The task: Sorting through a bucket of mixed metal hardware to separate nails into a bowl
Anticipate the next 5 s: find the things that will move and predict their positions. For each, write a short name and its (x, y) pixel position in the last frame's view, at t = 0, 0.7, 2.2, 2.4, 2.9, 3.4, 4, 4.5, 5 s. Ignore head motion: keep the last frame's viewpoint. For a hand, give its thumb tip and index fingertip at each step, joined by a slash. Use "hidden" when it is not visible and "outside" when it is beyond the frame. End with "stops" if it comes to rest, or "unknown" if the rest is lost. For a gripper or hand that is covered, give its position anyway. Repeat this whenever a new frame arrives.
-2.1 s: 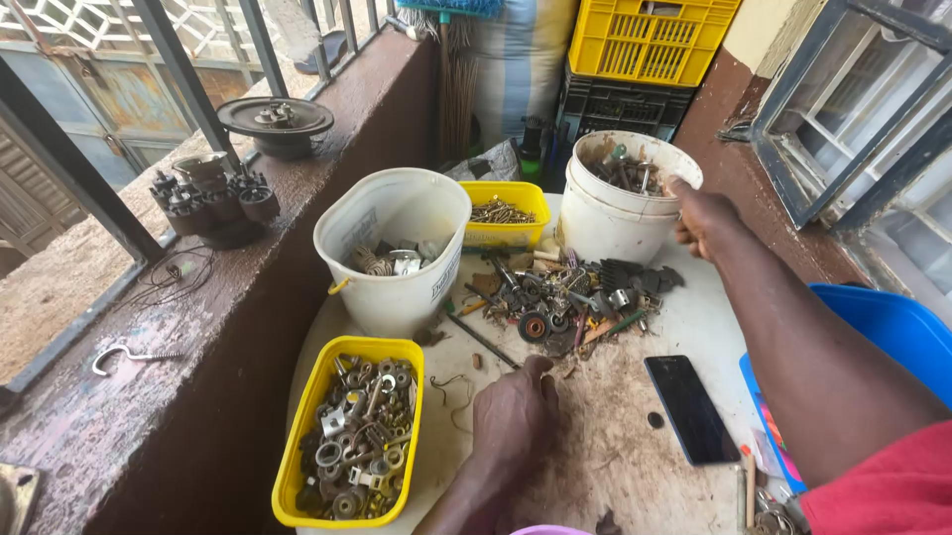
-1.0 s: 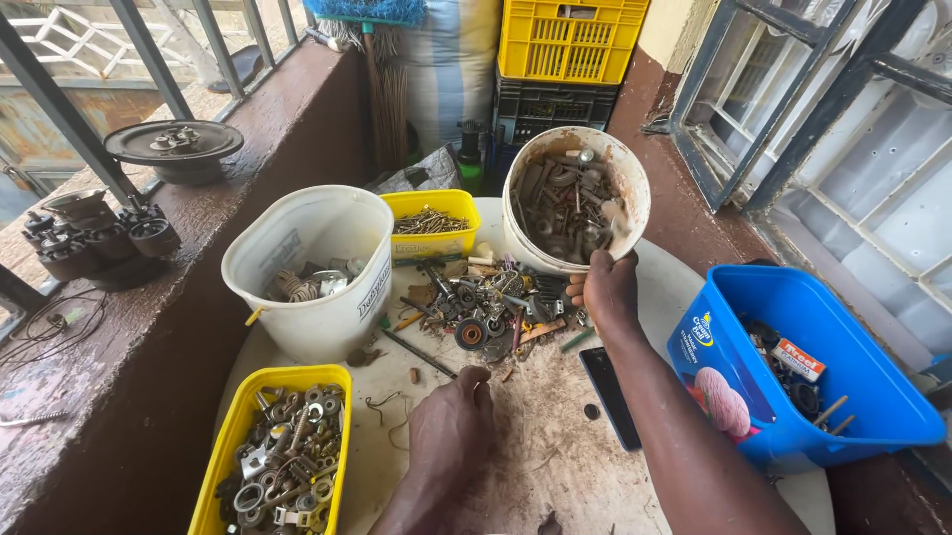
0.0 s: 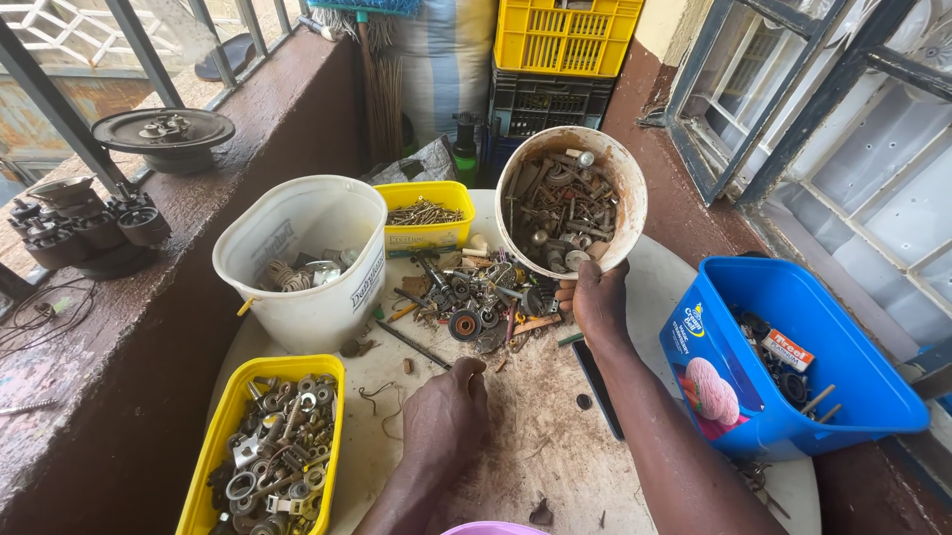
round white bucket of rusty hardware: (570, 202) (569, 207) (558, 190) (562, 189) (547, 210) (544, 219) (534, 220) (560, 170) (511, 328)
left hand: (476, 379)/(481, 371) (476, 379)/(480, 369) (486, 364)/(492, 349) (494, 358)/(501, 344) (472, 311)/(465, 310) (490, 269)/(488, 275) (508, 277)/(479, 257) (503, 264)/(489, 219) (466, 443)/(458, 382)
right hand: (589, 267)/(596, 256) (586, 273)/(594, 262) (596, 231)/(610, 234) (597, 230)/(611, 236) (557, 275)/(557, 273) (541, 281)/(536, 276) (541, 283)/(550, 258) (559, 267)/(536, 244) (531, 420)/(504, 393)

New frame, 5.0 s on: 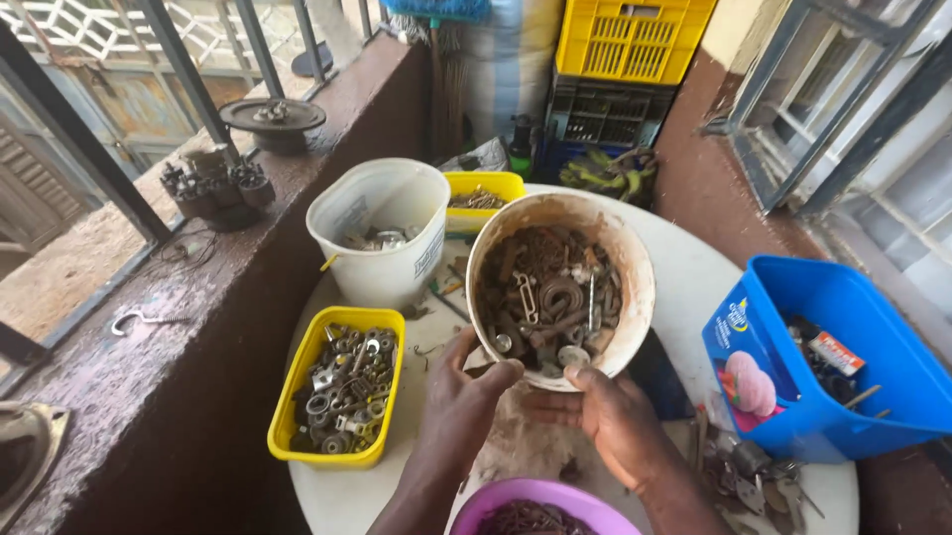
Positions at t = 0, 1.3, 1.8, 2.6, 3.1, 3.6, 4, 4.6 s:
round white bucket of rusty hardware: (559, 288) (545, 277) stops
left hand: (515, 371)/(510, 329) (511, 335)/(461, 282) (509, 349)/(465, 300) (489, 359)/(463, 301) (472, 370)/(469, 318) (469, 377)/(466, 326) (472, 372)/(467, 330) (525, 448)/(536, 407)
right hand: (571, 373)/(548, 351) (546, 343)/(592, 312) (573, 359)/(589, 325) (604, 367)/(612, 343) (558, 391)/(562, 388) (543, 387)/(552, 389) (569, 398)/(574, 399) (569, 374)/(566, 379)

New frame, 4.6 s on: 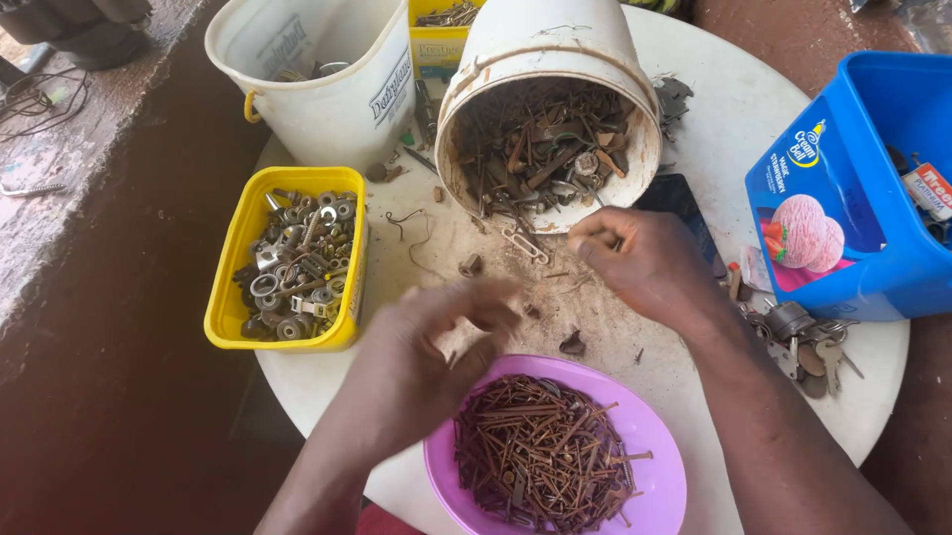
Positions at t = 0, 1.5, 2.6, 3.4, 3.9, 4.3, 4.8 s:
long thin rusty metal rod: hidden (539, 225) (524, 262) stops
left hand: (510, 340)/(524, 290) (490, 243)/(493, 236) (485, 224)/(494, 215) (483, 231)/(495, 222) (487, 230)/(497, 229) (492, 237)/(499, 229) (503, 249)/(494, 238)
right hand: (572, 244)/(570, 249) (551, 268)/(543, 269) (557, 296)/(548, 313) (565, 289)/(549, 303) (562, 289)/(544, 303) (559, 299)/(549, 296) (552, 303)/(549, 300)

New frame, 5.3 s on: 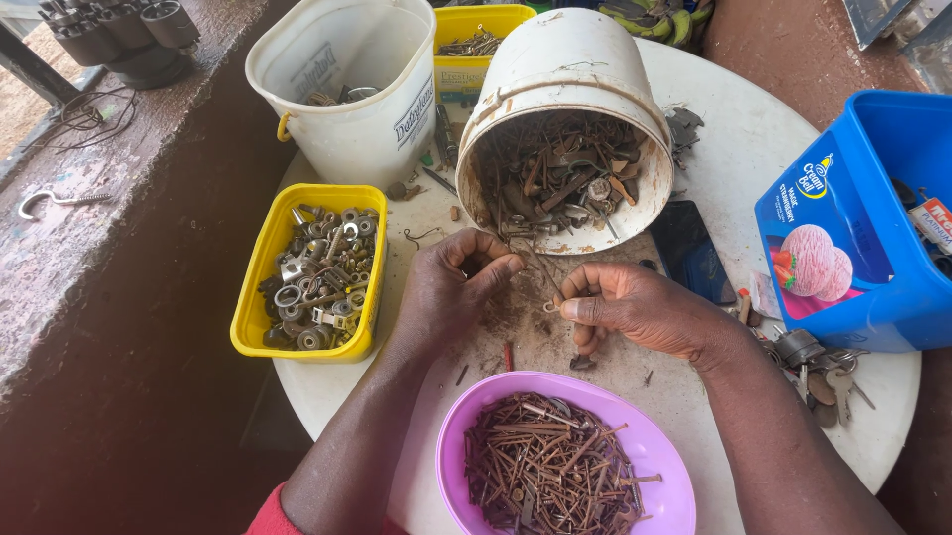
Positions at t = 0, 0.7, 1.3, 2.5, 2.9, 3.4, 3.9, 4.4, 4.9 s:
long thin rusty metal rod: (541, 275) (535, 277) (710, 168) (691, 170) stops
small silver metal fitting: hidden hidden hidden hidden hidden hidden (582, 250) (551, 255) (533, 246)
left hand: (519, 261)/(509, 262) (490, 257)/(503, 250) (493, 263)/(503, 248) (474, 251)/(475, 241) (490, 259)/(487, 243) (505, 247)/(505, 254) (507, 252)/(508, 242) (530, 256)/(534, 233) (539, 269)/(527, 232)
right hand: (566, 315)/(562, 314) (565, 321)/(566, 313) (704, 206)/(695, 197) (579, 255)/(561, 224) (557, 244)/(547, 223) (552, 248)/(548, 246) (577, 263)/(552, 238) (556, 266)/(544, 247) (547, 249)/(557, 237)

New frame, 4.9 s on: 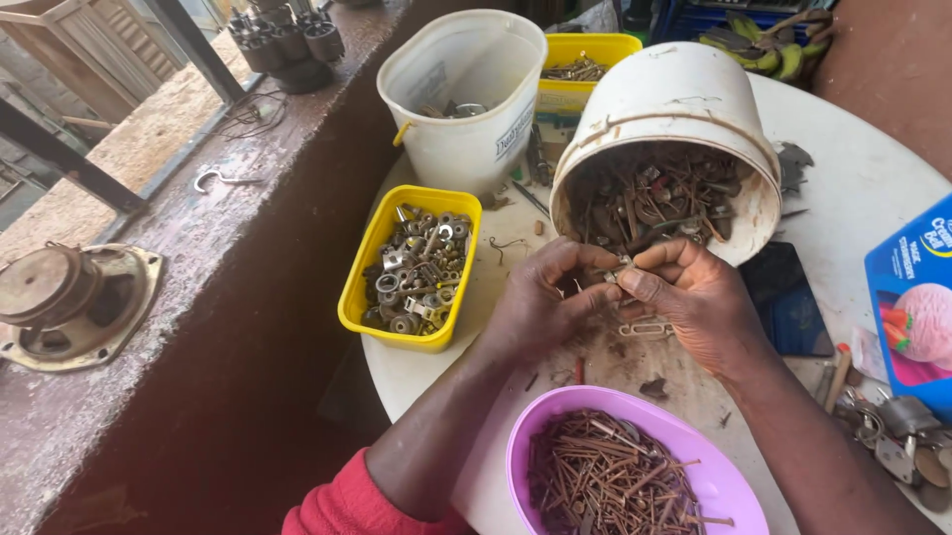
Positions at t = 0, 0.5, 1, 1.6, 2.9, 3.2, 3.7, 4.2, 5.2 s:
small silver metal fitting: (617, 270) (530, 280) hidden hidden hidden hidden hidden hidden hidden
round rusty ball bearing: hidden hidden hidden hidden hidden (656, 214) (632, 234) (630, 237) (638, 272)
left hand: (623, 293)/(615, 256) (532, 286)/(543, 267) (431, 306)/(468, 288) (577, 262)/(586, 227) (615, 237)/(614, 211) (617, 226)/(616, 210) (604, 237)/(606, 228) (615, 252)/(636, 247) (602, 251)/(631, 247)
right hand: (629, 275)/(640, 264) (618, 307)/(598, 263) (688, 248)/(664, 235) (643, 271)/(625, 194) (653, 267)/(647, 256) (668, 248)/(676, 195) (651, 263)/(660, 207) (640, 257)/(651, 219) (646, 282)/(632, 256)

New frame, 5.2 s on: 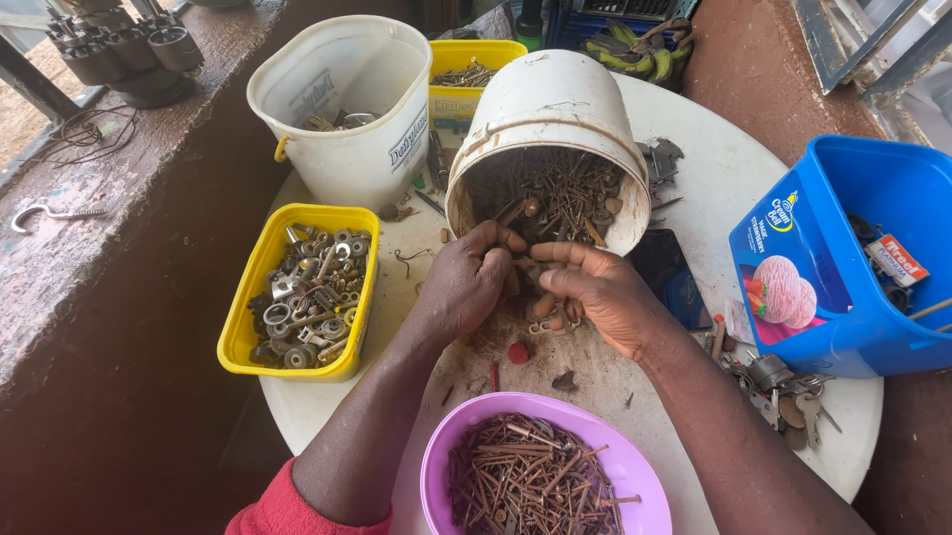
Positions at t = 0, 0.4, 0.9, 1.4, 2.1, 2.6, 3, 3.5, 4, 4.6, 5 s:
flat grey metal piece: hidden hidden (508, 270) (515, 254) (328, 85) hidden hidden hidden hidden hidden hidden
round rusty ball bearing: (538, 272) (546, 271) (557, 272) (560, 252) (534, 263) (537, 257) (530, 268) (532, 270) (532, 274) stops
left hand: (500, 255)/(527, 248) (496, 248)/(523, 238) (500, 246)/(526, 237) (504, 242)/(512, 223) (335, 59)/(331, 44) (521, 284)/(531, 248) (539, 301)/(532, 279) (538, 281)/(525, 269) (541, 278)/(530, 270) (525, 283)/(527, 261) (505, 271)/(528, 256)
right hand: (546, 281)/(532, 256) (564, 265)/(551, 244) (571, 257)/(553, 233) (573, 262)/(557, 222) (543, 296)/(533, 232) (544, 282)/(534, 239) (538, 292)/(530, 249) (546, 259)/(539, 249) (555, 258)/(539, 243) (550, 257)/(526, 272) (556, 247)/(519, 282)

